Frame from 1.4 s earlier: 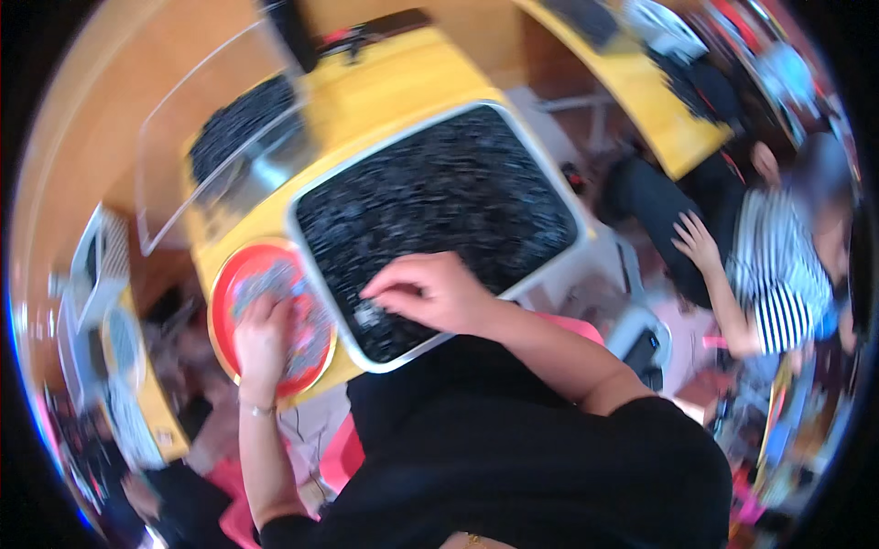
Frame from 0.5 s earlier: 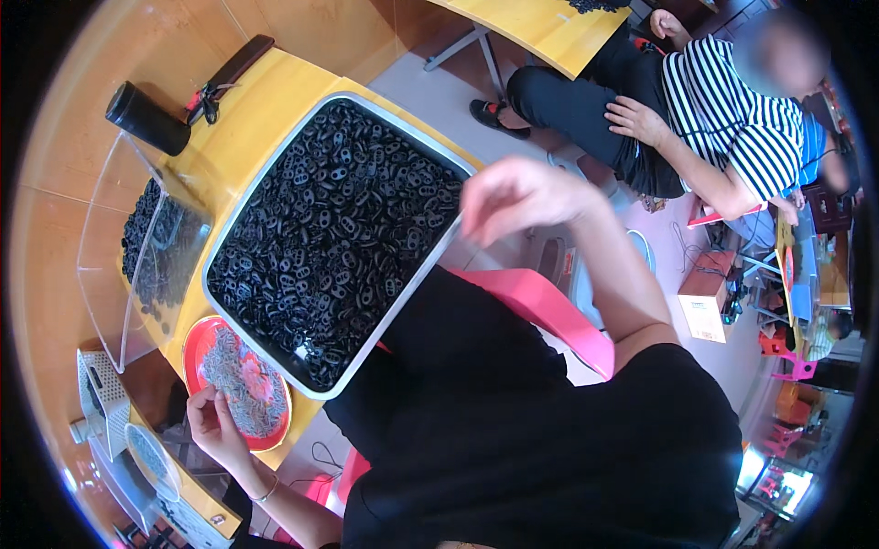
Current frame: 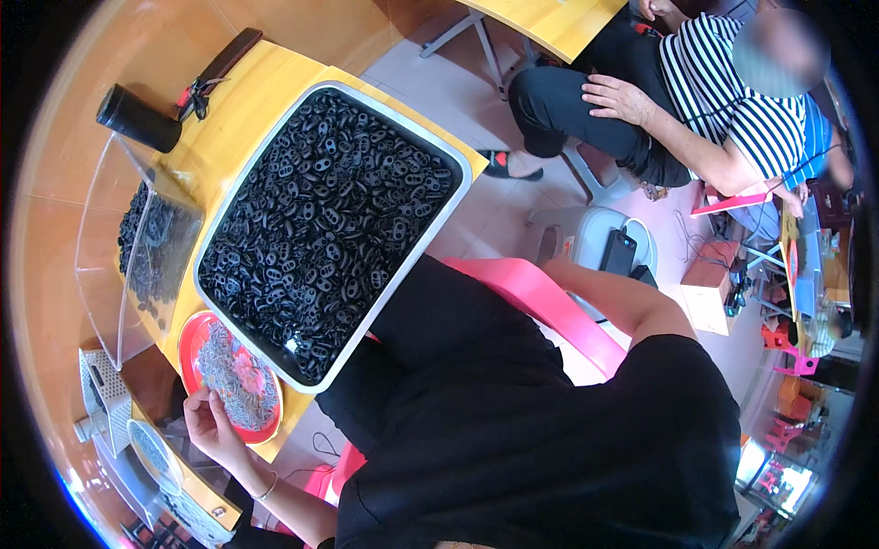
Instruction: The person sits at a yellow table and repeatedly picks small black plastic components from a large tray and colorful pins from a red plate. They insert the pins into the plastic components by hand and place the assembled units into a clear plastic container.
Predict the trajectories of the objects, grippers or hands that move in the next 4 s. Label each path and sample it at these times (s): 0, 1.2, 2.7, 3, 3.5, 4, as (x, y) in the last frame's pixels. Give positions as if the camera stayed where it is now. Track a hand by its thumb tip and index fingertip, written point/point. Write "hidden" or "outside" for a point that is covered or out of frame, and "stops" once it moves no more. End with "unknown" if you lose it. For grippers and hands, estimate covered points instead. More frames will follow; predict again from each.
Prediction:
small metal spring pin: hidden hidden (226, 382) (247, 381) (246, 375) (241, 362)
left hand: (210, 394)/(208, 392) (225, 400)/(222, 398) (235, 401)/(224, 389) (248, 390)/(238, 379) (248, 389)/(240, 377) (241, 374)/(237, 360)
right hand: (546, 290)/(547, 285) (527, 279)/(530, 267) (528, 135)/(518, 130) (316, 263)/(300, 259) (288, 294)/(289, 294) (284, 305)/(281, 300)

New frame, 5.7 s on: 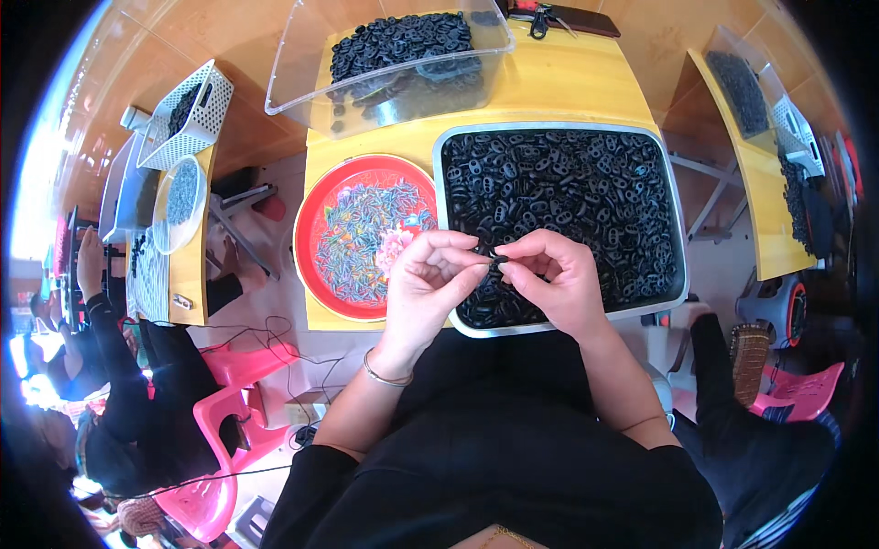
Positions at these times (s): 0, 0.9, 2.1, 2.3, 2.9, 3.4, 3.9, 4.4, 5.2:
small metal spring pin: (490, 259) (487, 256) (492, 254) (505, 252) hidden hidden hidden (533, 252) (531, 259)
small black plastic insert: (501, 259) (499, 256) (500, 255) (519, 252) (511, 270) (504, 278) (512, 262) (544, 250) (541, 256)
left hand: (481, 272)/(471, 239) (476, 258)/(479, 266) (488, 259)/(488, 259) (486, 264)/(485, 256) (480, 267)/(482, 257) (470, 270)/(470, 264) (478, 273)/(495, 254) (494, 276)/(504, 254) (494, 279)/(494, 259)
right hand: (507, 268)/(501, 252) (507, 266)/(501, 251) (507, 265)/(499, 248) (527, 265)/(517, 245) (523, 278)/(518, 269) (509, 286)/(503, 276) (522, 267)/(518, 246) (542, 257)/(540, 246) (539, 262)/(541, 250)

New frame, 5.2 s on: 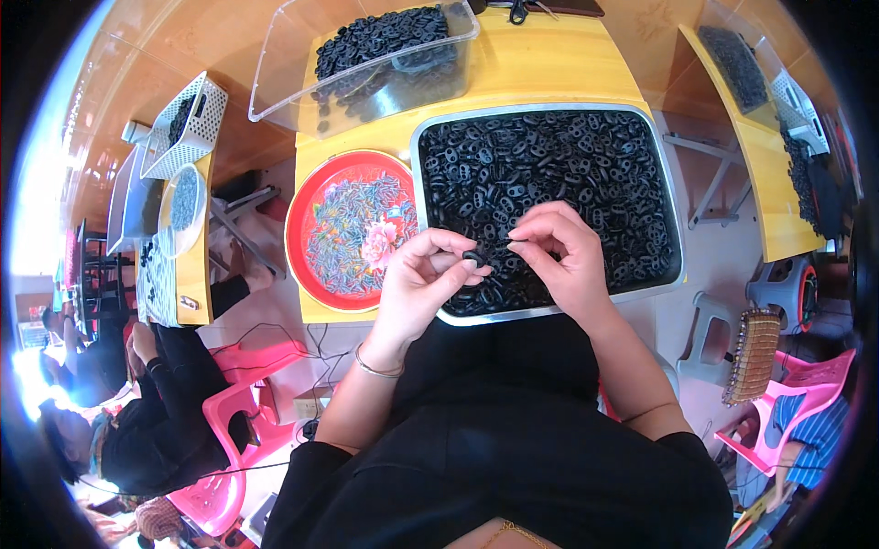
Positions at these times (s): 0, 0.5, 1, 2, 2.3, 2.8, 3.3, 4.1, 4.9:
small metal spring pin: (505, 243) (482, 257) (480, 262) hidden hidden hidden hidden hidden hidden
small black plastic insert: (516, 240) (491, 261) (485, 262) (487, 264) (482, 266) (482, 269) (476, 274) (471, 300) (466, 303)
black plastic oval shell: (471, 257) (468, 259) (468, 262) (471, 265) (472, 268) (472, 271) (471, 277) (467, 302) (462, 306)
left hand: (469, 266)/(468, 245) (466, 276)/(470, 239) (463, 276)/(467, 242) (463, 281)/(458, 254) (463, 282)/(460, 257) (461, 283)/(464, 262) (461, 287)/(465, 263) (456, 304)/(452, 264) (453, 310)/(457, 264)
right hand: (515, 246)/(515, 234) (501, 268)/(496, 254) (493, 270)/(487, 250) (495, 274)/(491, 258) (488, 277)/(486, 263) (486, 279)/(486, 266) (478, 288)/(475, 262) (467, 319)/(463, 291) (464, 319)/(459, 294)

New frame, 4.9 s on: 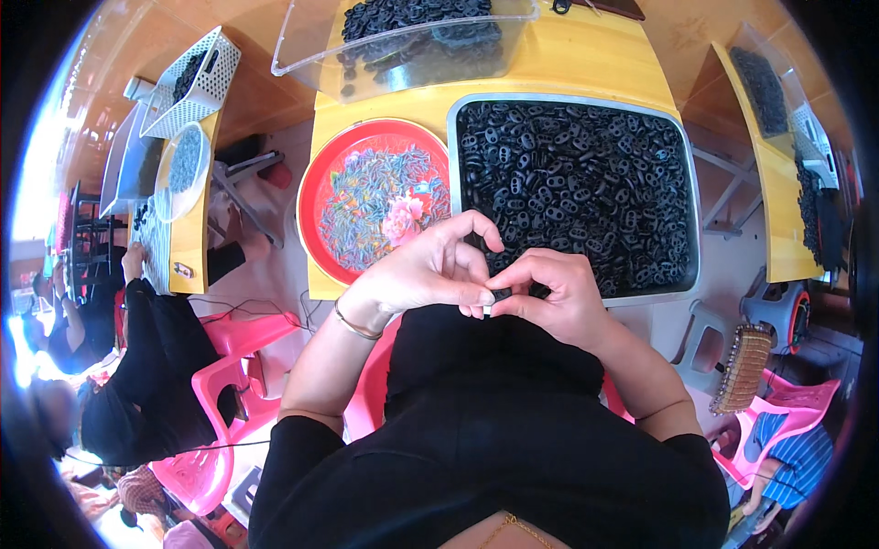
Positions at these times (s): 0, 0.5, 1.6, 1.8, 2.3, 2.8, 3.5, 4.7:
left hand: (490, 300)/(495, 250) (485, 284)/(490, 237) (373, 20)/(378, 17) (386, 185)/(391, 179) (400, 232)/(403, 224) (397, 211)/(397, 198) (394, 206)/(391, 198) (388, 214)/(390, 186)
right hand: (497, 309)/(496, 282) (497, 308)/(490, 270) (538, 250)/(533, 223) (548, 246)/(542, 229) (543, 246)/(537, 233) (541, 250)/(535, 236) (537, 252)/(531, 238) (434, 235)/(431, 222)

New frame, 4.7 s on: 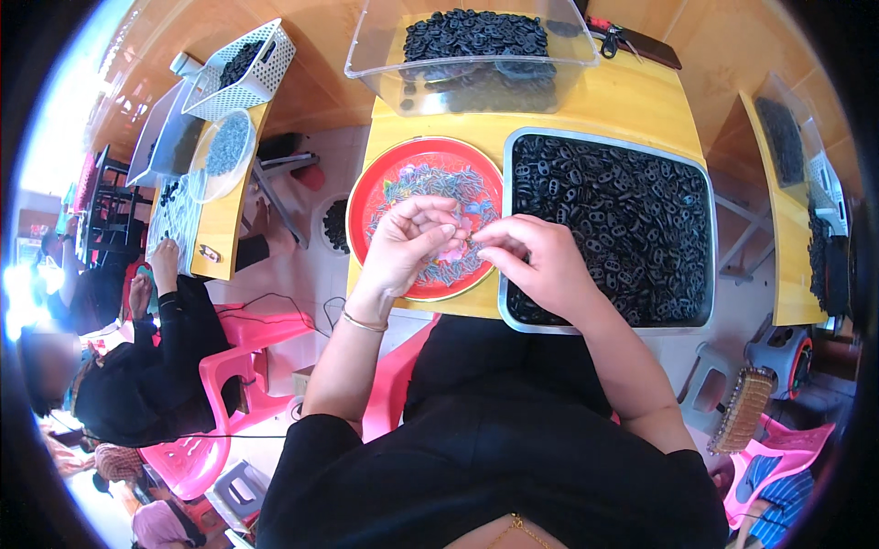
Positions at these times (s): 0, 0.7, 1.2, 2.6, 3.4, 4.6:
small metal spring pin: (463, 233) (450, 224) (453, 226) hidden (561, 260) (571, 254)
left hand: (447, 228)/(452, 202) (443, 224)/(433, 207) (442, 230)/(429, 205) (499, 238)/(497, 237) (542, 255)/(539, 239) (557, 256)/(550, 242)
right hand: (490, 253)/(487, 240) (455, 236)/(456, 232) (462, 234)/(464, 228) (589, 257)/(589, 250) (586, 268)/(585, 255) (583, 269)/(583, 252)

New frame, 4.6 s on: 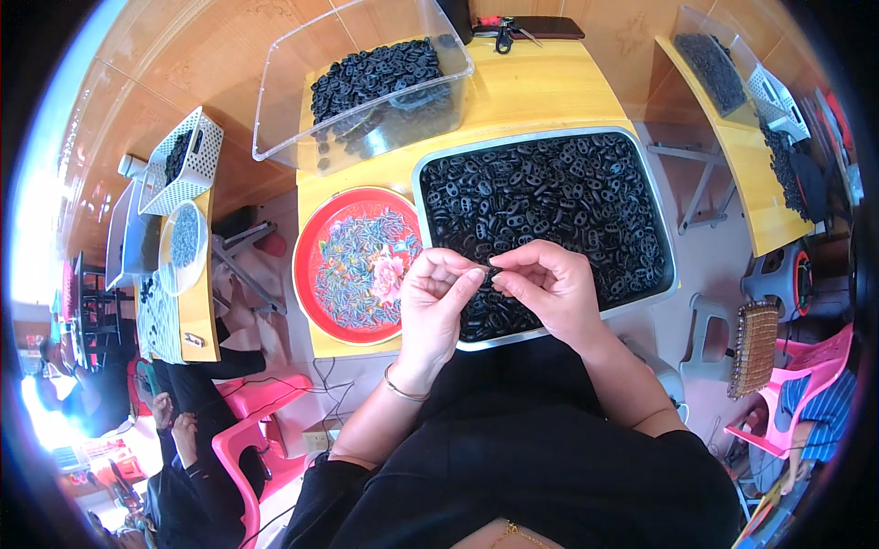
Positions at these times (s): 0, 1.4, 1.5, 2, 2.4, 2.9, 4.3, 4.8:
small metal spring pin: (485, 269) (522, 252) (526, 252) (508, 265) (486, 279) (486, 271) hidden hidden
small black plastic insert: (494, 270) (531, 249) (535, 250) (519, 263) (494, 281) (497, 271) (490, 276) (489, 286)
left hand: (473, 275)/(461, 263) (469, 283)/(474, 265) (467, 286)/(470, 270) (475, 279)/(473, 275) (468, 282)/(472, 266) (464, 275)/(461, 263) (474, 288)/(468, 273) (474, 293)/(471, 285)
right hand: (500, 280)/(496, 264) (533, 255)/(527, 243) (537, 256)/(531, 245) (522, 268)/(516, 256) (505, 278)/(497, 265) (503, 281)/(499, 267) (495, 285)/(494, 273) (491, 300)/(487, 273)

